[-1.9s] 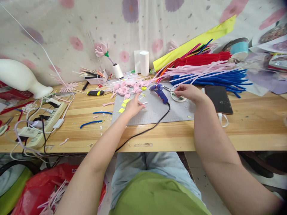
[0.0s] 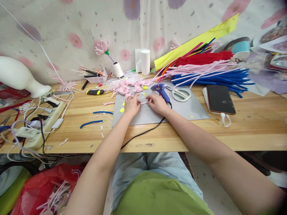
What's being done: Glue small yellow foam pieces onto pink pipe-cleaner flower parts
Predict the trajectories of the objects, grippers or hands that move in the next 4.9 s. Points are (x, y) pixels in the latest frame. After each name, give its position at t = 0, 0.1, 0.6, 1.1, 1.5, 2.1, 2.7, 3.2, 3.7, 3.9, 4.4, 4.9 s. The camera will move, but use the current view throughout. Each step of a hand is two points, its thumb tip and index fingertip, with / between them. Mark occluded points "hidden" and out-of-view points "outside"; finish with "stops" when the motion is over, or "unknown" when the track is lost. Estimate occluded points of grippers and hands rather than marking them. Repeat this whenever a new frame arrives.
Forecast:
blue hot glue gun: (161, 90) (161, 90) (161, 90) (161, 90) (161, 90) (161, 90) (161, 90) (160, 89) (151, 96) (148, 99) stops
short thin white stick: (143, 103) (143, 103) (143, 104) (143, 104) (140, 104) (141, 104) (139, 103) (134, 104) stops
left hand: (139, 104)/(141, 95) (138, 104)/(141, 96) (136, 103)/(136, 93) (128, 99)/(122, 93) (136, 102)/(130, 96) (122, 102)/(119, 97) (139, 100)/(139, 100) (133, 104)/(133, 104) stops
right hand: (148, 102)/(145, 100) (147, 103)/(143, 99) (147, 102)/(144, 103) (148, 103)/(143, 99) (140, 103)/(138, 100) (141, 103)/(144, 99) (141, 104)/(145, 99) (155, 94)/(160, 92) (145, 102)/(151, 104) (143, 104)/(148, 105) (144, 106)/(145, 104) (144, 106)/(144, 103)

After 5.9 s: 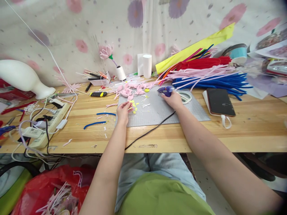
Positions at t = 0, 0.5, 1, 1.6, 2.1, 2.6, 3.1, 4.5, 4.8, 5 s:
short thin white stick: (129, 103) (126, 102) (124, 102) (124, 103) (125, 102) (131, 102) (138, 105) stops
small yellow foam piece: hidden hidden (130, 103) (130, 103) (132, 102) (142, 104) (139, 105) stops
left hand: (131, 102)/(129, 102) (126, 100)/(124, 101) (125, 100)/(123, 101) (124, 100)/(123, 101) (125, 100)/(124, 102) (132, 101)/(130, 102) (139, 104)/(138, 105) stops
right hand: (161, 95)/(164, 93) (151, 98)/(149, 95) (139, 107)/(132, 105) (138, 107)/(132, 104) (139, 108)/(133, 106) (141, 105)/(142, 100) stops

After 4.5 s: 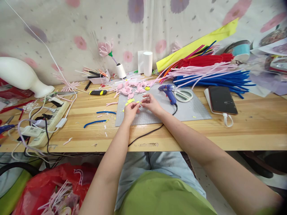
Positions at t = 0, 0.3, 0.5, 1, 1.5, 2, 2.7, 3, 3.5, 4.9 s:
short thin white stick: (139, 103) (138, 103) (138, 103) (138, 103) (131, 100) (141, 103) (138, 103) (133, 100) stops
small yellow foam piece: (139, 103) (139, 103) (139, 102) (139, 102) (133, 100) (142, 104) (138, 103) (133, 100) (135, 100) (130, 101)
left hand: (141, 103)/(140, 104) (141, 104)/(139, 105) (141, 104)/(140, 104) (141, 104)/(140, 104) (131, 100)/(130, 101) (141, 103)/(141, 101) (138, 103)/(136, 101) (132, 100)/(129, 98) (132, 99)/(131, 98) (134, 100)/(125, 102)
right hand: (141, 104)/(143, 97) (141, 104)/(143, 97) (141, 104)/(143, 97) (141, 104)/(143, 97) (143, 104)/(144, 93) (144, 106)/(136, 94) (140, 104)/(134, 95) (134, 102)/(137, 96) stops

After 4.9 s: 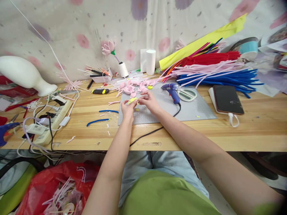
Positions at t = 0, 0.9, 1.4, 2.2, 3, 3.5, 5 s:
left hand: (137, 99)/(127, 100) (137, 99)/(134, 98) (137, 100)/(129, 100) (136, 99)/(128, 101) (138, 101)/(130, 100) (137, 99)/(130, 98) (137, 100)/(128, 103)
right hand: (138, 100)/(142, 95) (138, 103)/(144, 98) (137, 104)/(141, 99) (137, 104)/(140, 99) (139, 102)/(143, 97) (140, 101)/(144, 96) (137, 106)/(139, 100)

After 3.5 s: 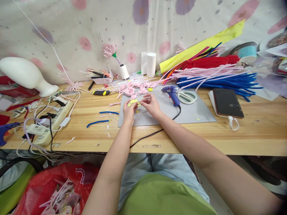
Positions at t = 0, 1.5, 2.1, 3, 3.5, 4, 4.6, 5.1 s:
blue hot glue gun: (172, 93) (172, 93) (172, 93) (172, 93) (172, 93) (172, 93) (171, 86) (155, 101)
left hand: (137, 101)/(131, 99) (137, 102)/(128, 105) (137, 102)/(134, 103) (137, 102)/(134, 103) (138, 103)/(132, 102) stops
right hand: (141, 102)/(144, 98) (137, 107)/(139, 102) (136, 107)/(140, 101) (137, 105)/(141, 101) (139, 104)/(142, 100) (164, 104)/(170, 105) (163, 92)/(164, 93) (151, 107)/(152, 105)

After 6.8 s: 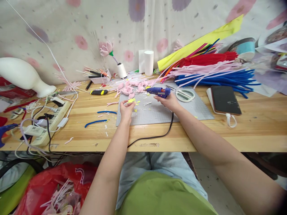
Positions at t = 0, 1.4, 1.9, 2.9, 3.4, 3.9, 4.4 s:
left hand: (135, 102)/(127, 101) (132, 101)/(123, 99) (134, 100)/(125, 98) (145, 107)/(149, 96) (144, 106)/(147, 97) (143, 102)/(146, 97) (146, 105)/(146, 102)

